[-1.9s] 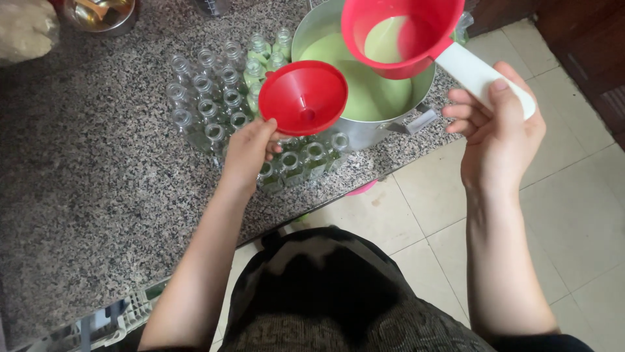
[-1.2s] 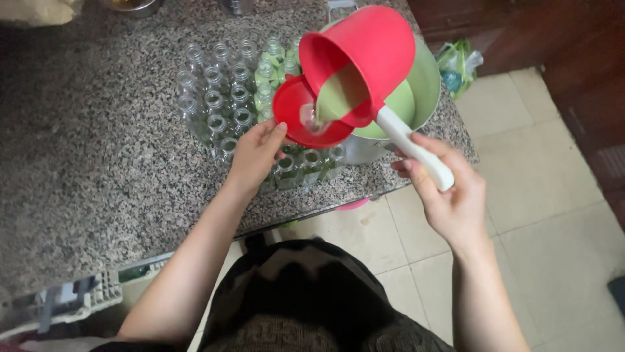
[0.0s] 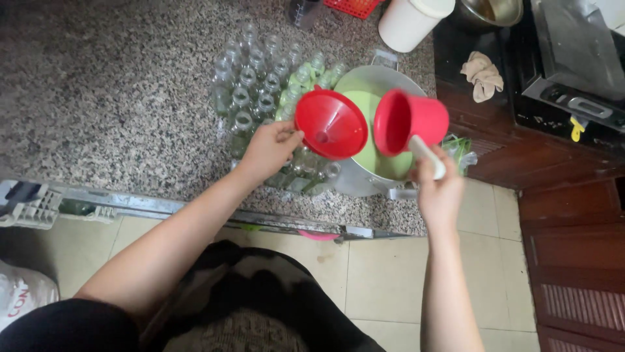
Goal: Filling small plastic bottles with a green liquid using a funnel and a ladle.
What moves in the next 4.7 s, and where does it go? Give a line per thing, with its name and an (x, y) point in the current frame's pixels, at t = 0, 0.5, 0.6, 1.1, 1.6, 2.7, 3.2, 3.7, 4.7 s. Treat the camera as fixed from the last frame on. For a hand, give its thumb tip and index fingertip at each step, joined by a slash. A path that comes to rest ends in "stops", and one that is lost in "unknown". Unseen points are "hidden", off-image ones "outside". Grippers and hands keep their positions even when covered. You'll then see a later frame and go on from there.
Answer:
red ladle with white handle: (411, 125) (393, 127) (404, 123) (416, 100) (399, 114) (395, 119) (394, 118) (393, 118) (389, 119)
left hand: (301, 134)/(298, 126) (305, 136)/(294, 112) (302, 136)/(291, 112) (299, 139)/(294, 113) (298, 143)/(292, 119) stops
right hand: (423, 158)/(433, 145) (442, 159)/(443, 153) (459, 163)/(460, 158) (483, 166)/(491, 149) (462, 178)/(470, 159) (455, 186)/(465, 166) (452, 185)/(462, 165) (448, 186)/(458, 167) (439, 188)/(450, 169)

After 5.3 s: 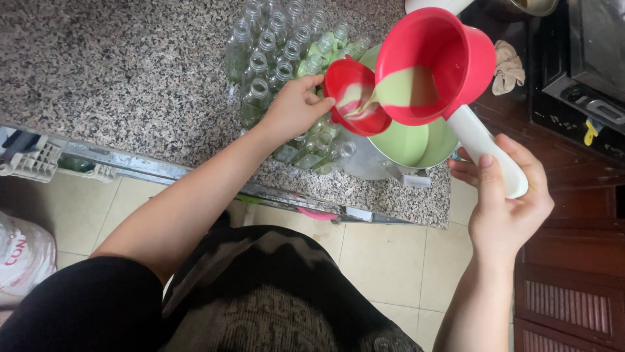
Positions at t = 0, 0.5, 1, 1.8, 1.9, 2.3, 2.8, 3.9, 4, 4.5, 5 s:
red ladle with white handle: (440, 76) (441, 74) (439, 73) (440, 72) (457, 79) (416, 126) (453, 102) (438, 83) stops
right hand: (486, 159)/(502, 138) (483, 160)/(499, 141) (476, 163)/(492, 145) (500, 153)/(511, 133) (517, 146)/(523, 132) (414, 152)/(418, 139) (512, 148)/(517, 134) (489, 150)/(501, 134) (489, 150)/(501, 134) (488, 151)/(500, 133) (493, 151)/(505, 133)

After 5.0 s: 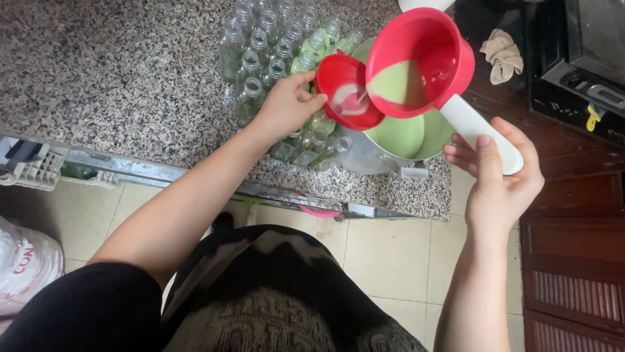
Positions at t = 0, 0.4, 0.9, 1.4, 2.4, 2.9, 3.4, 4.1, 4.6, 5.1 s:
red plastic funnel: (349, 92) (346, 92) (347, 95) (336, 76) (323, 82) (328, 89) stops
red ladle with white handle: (428, 73) (452, 73) (440, 73) (462, 74) (443, 67) (417, 67) (423, 54) (432, 79) (396, 118) (442, 81)
left hand: (321, 100)/(313, 74) (315, 94)/(307, 75) (318, 100)/(318, 100) (299, 88)/(304, 100) (289, 91)/(294, 95) (297, 95)/(301, 95) (297, 96)/(300, 95) (296, 96)/(299, 94) (298, 91)/(292, 92) (297, 96)/(297, 96)
right hand: (487, 140)/(498, 121) (525, 143)/(532, 128) (507, 142)/(517, 127) (534, 151)/(535, 134) (510, 145)/(520, 128) (451, 147)/(466, 126) (450, 152)/(468, 131) (483, 132)/(491, 119) (432, 141)/(436, 130) (506, 134)/(510, 120)

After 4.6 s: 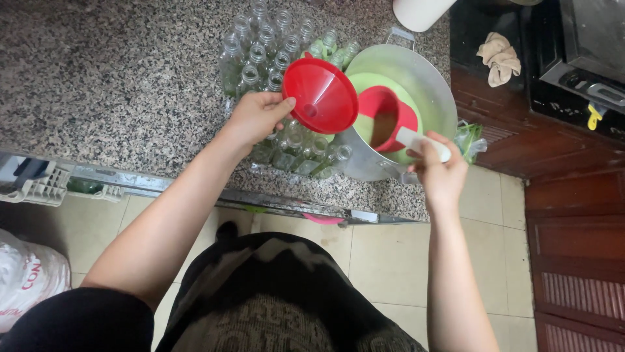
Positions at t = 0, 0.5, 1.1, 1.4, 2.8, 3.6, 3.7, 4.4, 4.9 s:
red ladle with white handle: (390, 122) (431, 84) (396, 76) (396, 75) (396, 67) (394, 53) (395, 52) (408, 105) (392, 123)
right hand: (426, 143)/(430, 132) (496, 134)/(500, 121) (453, 142)/(464, 122) (449, 142)/(462, 123) (439, 141)/(456, 121) (435, 148)/(450, 131) (433, 150)/(449, 132) (453, 131)/(461, 121) (452, 141)/(456, 134)

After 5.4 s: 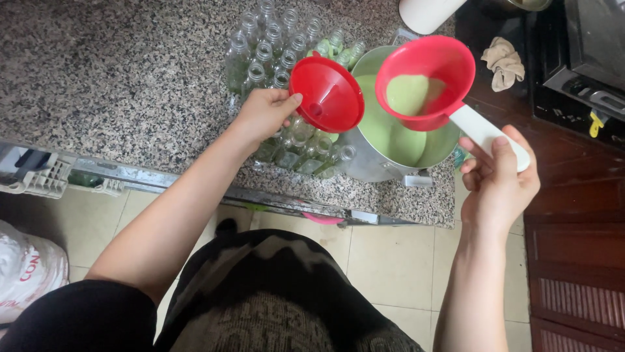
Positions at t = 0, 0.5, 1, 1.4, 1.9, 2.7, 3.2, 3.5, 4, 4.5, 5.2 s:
red plastic funnel: (326, 94) (325, 95) (325, 96) (325, 96) (326, 95) (325, 95) (325, 95) (326, 94) (325, 94) (320, 82) (311, 81)
red ladle with white handle: (432, 90) (410, 75) (410, 77) (410, 76) (411, 74) (410, 73) (410, 73) (410, 73) (420, 75) (447, 95) (443, 98)
left hand: (296, 100)/(300, 103) (297, 102)/(299, 104) (297, 101)/(299, 103) (297, 101)/(299, 104) (297, 101)/(299, 103) (297, 102)/(298, 102) (297, 102)/(298, 100) (298, 101)/(299, 101) (294, 101)/(299, 104) (284, 90)/(291, 97) (274, 93)/(279, 98)
right hand: (503, 141)/(509, 127) (477, 136)/(487, 118) (472, 139)/(484, 120) (470, 138)/(485, 120) (470, 139)/(485, 119) (470, 139)/(484, 119) (473, 138)/(487, 118) (469, 139)/(484, 118) (494, 139)/(505, 120) (513, 157)/(520, 142) (502, 161)/(508, 145)

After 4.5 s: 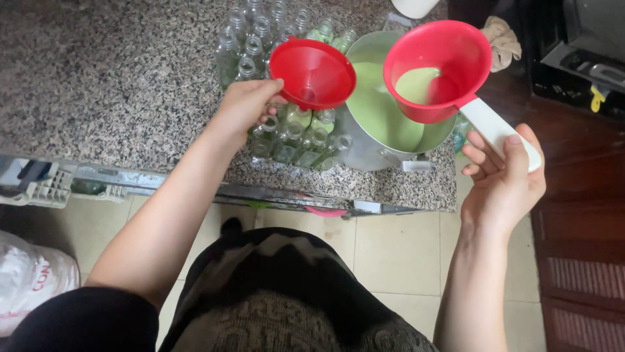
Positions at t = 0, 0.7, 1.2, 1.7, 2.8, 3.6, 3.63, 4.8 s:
red plastic funnel: (312, 74) (303, 74) (323, 90) (338, 114) (342, 107) (335, 99) (335, 100) (337, 104)
red ladle with white handle: (444, 80) (440, 83) (441, 91) (444, 83) (411, 48) (435, 40) (433, 48) (438, 57)
left hand: (276, 85)/(284, 92) (266, 89)/(272, 94) (278, 104)/(285, 113) (299, 124)/(306, 124) (306, 109)/(312, 112) (297, 102)/(305, 119) (297, 104)/(304, 119) (307, 123)/(309, 114)
right hand: (516, 141)/(522, 124) (505, 145)/(510, 127) (502, 149)/(507, 134) (500, 153)/(515, 133) (429, 160)/(448, 140) (483, 115)/(493, 100) (473, 113)/(483, 98) (523, 106)/(531, 87)

